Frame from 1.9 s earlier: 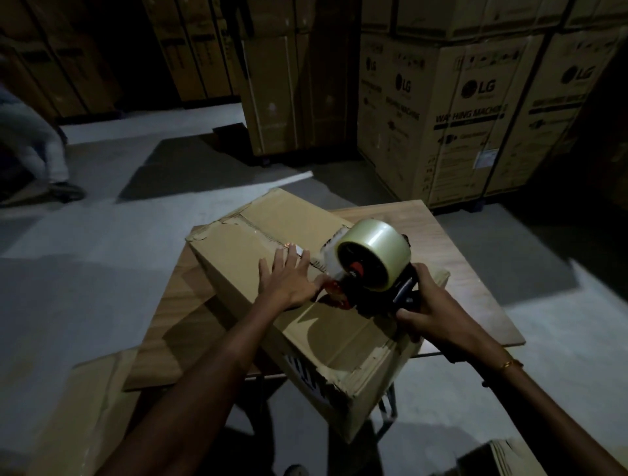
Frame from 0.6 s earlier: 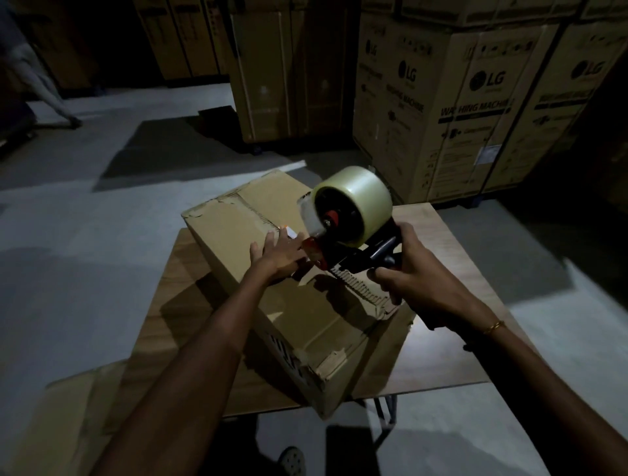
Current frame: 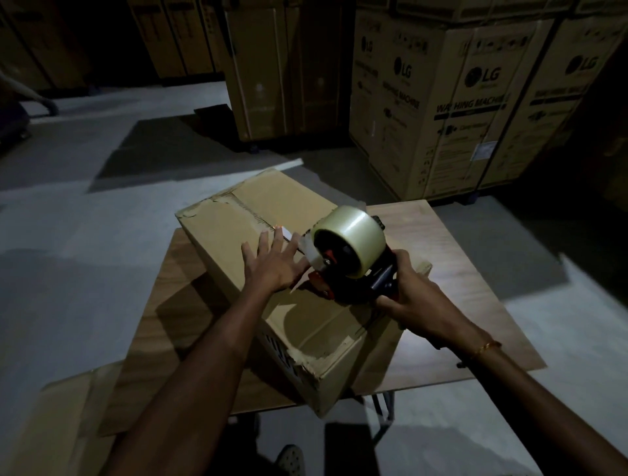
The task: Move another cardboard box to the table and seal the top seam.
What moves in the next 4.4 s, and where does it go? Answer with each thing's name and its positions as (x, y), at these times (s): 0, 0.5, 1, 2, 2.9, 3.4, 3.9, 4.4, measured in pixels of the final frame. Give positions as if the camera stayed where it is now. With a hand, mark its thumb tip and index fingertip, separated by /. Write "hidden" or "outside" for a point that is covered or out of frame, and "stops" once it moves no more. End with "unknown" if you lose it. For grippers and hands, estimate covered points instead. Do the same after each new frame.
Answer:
brown cardboard box: (292, 278) (292, 280) (292, 283) (297, 281) (302, 287) (299, 283) (298, 284) (304, 288)
red and black tape dispenser with tape roll: (351, 260) (385, 278) (382, 275) (426, 302) (423, 308) (422, 304) (424, 307) (428, 308)
left hand: (311, 256)/(294, 231) (331, 267)/(307, 241) (335, 291)/(321, 250) (342, 278)/(321, 250) (335, 306)/(353, 298) (325, 293)/(344, 279) (330, 282)/(332, 276) (361, 325)/(380, 294)
right hand: (373, 297)/(379, 258) (407, 322)/(413, 276) (404, 318)/(411, 283) (453, 352)/(462, 318) (447, 358)/(456, 322) (447, 357)/(456, 321) (449, 358)/(458, 321) (452, 358)/(460, 323)

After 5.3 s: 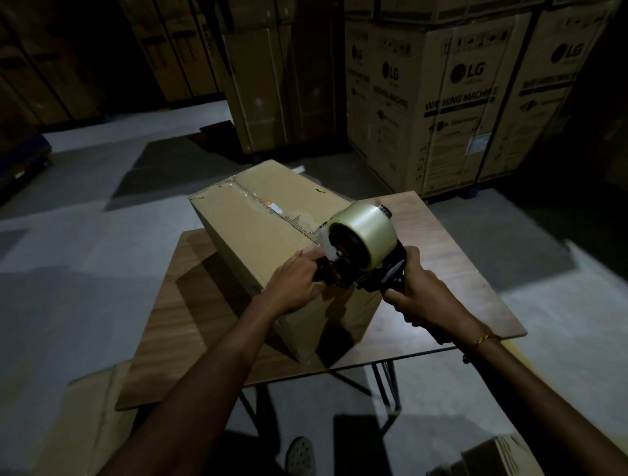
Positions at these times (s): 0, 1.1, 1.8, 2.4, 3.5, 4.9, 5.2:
brown cardboard box: (286, 248) (279, 250) (279, 250) (279, 250) (279, 250) (259, 207) (268, 216)
red and black tape dispenser with tape roll: (363, 252) (366, 252) (362, 246) (350, 258) (320, 235) (295, 167) (304, 161)
left hand: (326, 279)/(334, 264) (333, 194)/(339, 213) (370, 205)/(359, 202) (351, 229)/(338, 217) (317, 234)/(307, 197) (286, 231)/(274, 243) (271, 226)/(272, 225)
right hand: (386, 291)/(393, 261) (390, 286)/(398, 262) (387, 278)/(392, 252) (374, 284)/(383, 245) (339, 268)/(337, 225) (309, 194)/(307, 170) (313, 187)/(306, 176)

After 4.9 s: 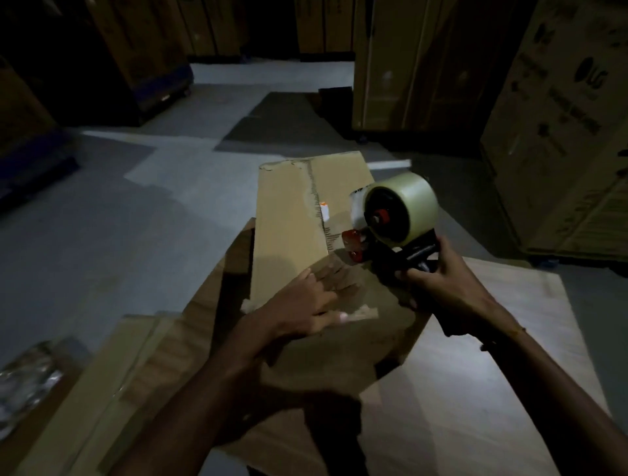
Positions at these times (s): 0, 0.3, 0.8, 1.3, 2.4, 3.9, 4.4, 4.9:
brown cardboard box: (322, 270) (329, 285) (330, 289) (333, 286) (338, 253) (331, 284) (335, 298) (394, 303)
red and black tape dispenser with tape roll: (394, 228) (412, 226) (418, 215) (402, 187) (390, 152) (409, 211) (408, 249) (435, 283)
left hand: (347, 313)/(329, 309) (332, 290)/(334, 286) (336, 268)/(340, 253) (346, 248)/(339, 237) (336, 166)/(340, 163) (308, 246)/(291, 228) (279, 302)/(255, 275) (299, 251)/(298, 240)
right hand: (399, 275)/(411, 236) (409, 271)/(406, 247) (407, 257)/(407, 247) (384, 219)/(383, 220) (373, 173)/(378, 167) (392, 252)/(408, 232) (393, 297)/(412, 264) (402, 332)/(435, 305)

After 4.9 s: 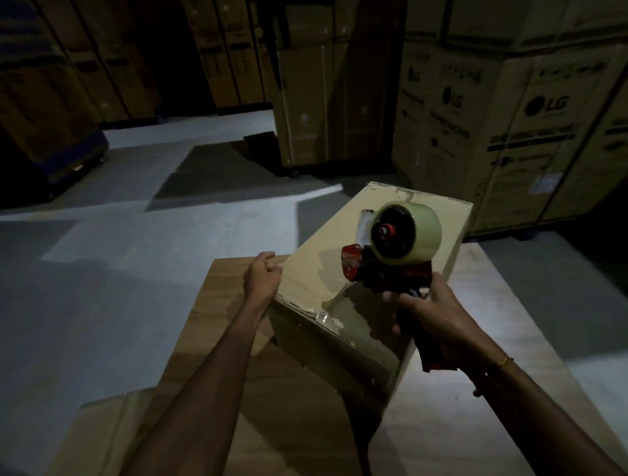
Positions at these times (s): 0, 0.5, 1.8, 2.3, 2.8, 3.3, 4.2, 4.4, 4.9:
red and black tape dispenser with tape roll: (395, 255) (346, 258) (339, 242) (337, 231) (334, 211) (325, 225) (321, 270) stops
left hand: (279, 267)/(275, 259) (270, 270)/(269, 279) (246, 277)/(251, 288) (271, 232)/(300, 247) (283, 259)/(316, 302) (294, 264)/(299, 261) (260, 256)/(261, 262) stops
right hand: (383, 298)/(399, 274) (332, 297)/(352, 277) (323, 276)/(340, 261) (327, 270)/(338, 248) (335, 256)/(339, 233) (330, 277)/(344, 242) (328, 319)/(339, 285) (325, 318)/(338, 282) (325, 313)/(338, 281)

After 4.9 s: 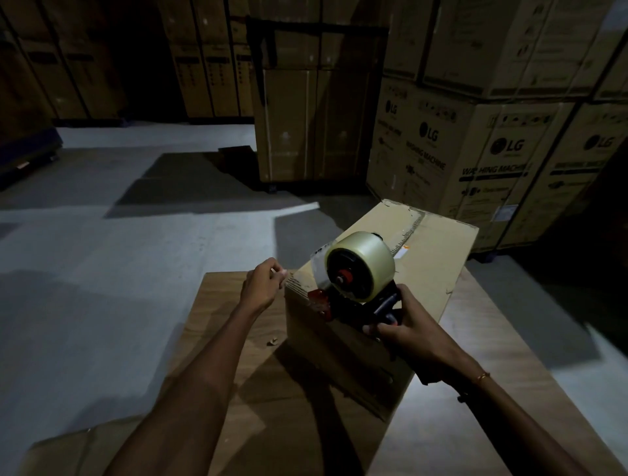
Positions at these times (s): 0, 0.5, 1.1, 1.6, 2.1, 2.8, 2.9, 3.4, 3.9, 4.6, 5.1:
brown cardboard box: (376, 299) (376, 298) (376, 297) (376, 298) (380, 297) (389, 296) (389, 297) (391, 296) (396, 300) stops
red and black tape dispenser with tape roll: (357, 283) (356, 292) (358, 295) (358, 296) (349, 284) (389, 310) (391, 311) (385, 314) (425, 337) (439, 346) (465, 354)
left hand: (283, 270)/(282, 276) (283, 278)/(285, 282) (294, 267)/(288, 279) (309, 287)/(293, 292) (317, 308)/(295, 269) (325, 296)/(295, 271) (331, 300)/(300, 274) (340, 325)/(314, 284) (347, 311)/(311, 284) (370, 339)/(339, 299) (383, 330)/(340, 299)
right hand: (367, 329)/(376, 297) (367, 337)/(375, 302) (377, 338)/(378, 306) (377, 338)/(378, 307) (373, 323)/(377, 295) (418, 357)/(420, 325) (418, 356)/(419, 324) (414, 355)/(422, 326) (464, 383)/(467, 347) (478, 393)/(482, 356) (502, 405)/(499, 365)

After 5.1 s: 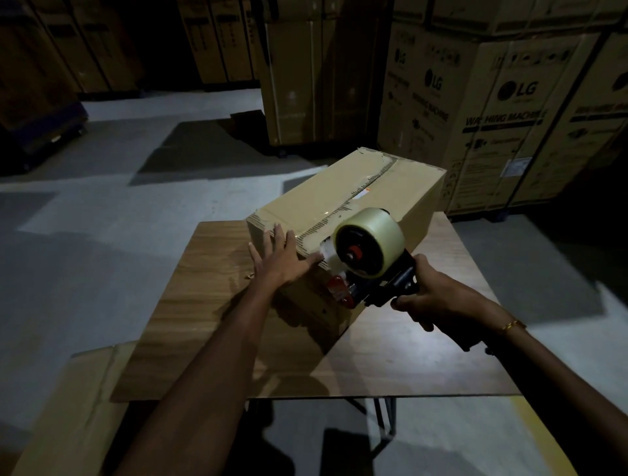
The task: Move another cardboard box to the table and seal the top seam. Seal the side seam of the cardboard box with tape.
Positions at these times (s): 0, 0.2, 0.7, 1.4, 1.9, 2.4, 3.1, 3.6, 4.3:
brown cardboard box: (345, 231) (343, 229) (341, 219) (339, 219) (335, 214) stops
red and black tape dispenser with tape roll: (370, 261) (368, 259) (352, 249) (353, 242) (354, 241) (356, 260) (391, 310) (398, 305) (386, 307)
left hand: (319, 252)/(290, 229) (316, 251)/(290, 228) (323, 262)/(303, 225) (317, 247)/(303, 226) (371, 190)/(354, 205) (363, 218)/(354, 222) (375, 333)/(379, 279) (369, 328)/(381, 271) (382, 257)/(386, 251)
right hand: (393, 300)/(400, 271) (389, 298)/(397, 271) (373, 284)/(384, 256) (378, 275)/(387, 253) (377, 273)/(373, 261) (382, 288)/(387, 271) (417, 347)/(416, 304) (412, 342)/(425, 307) (389, 289)/(385, 274)

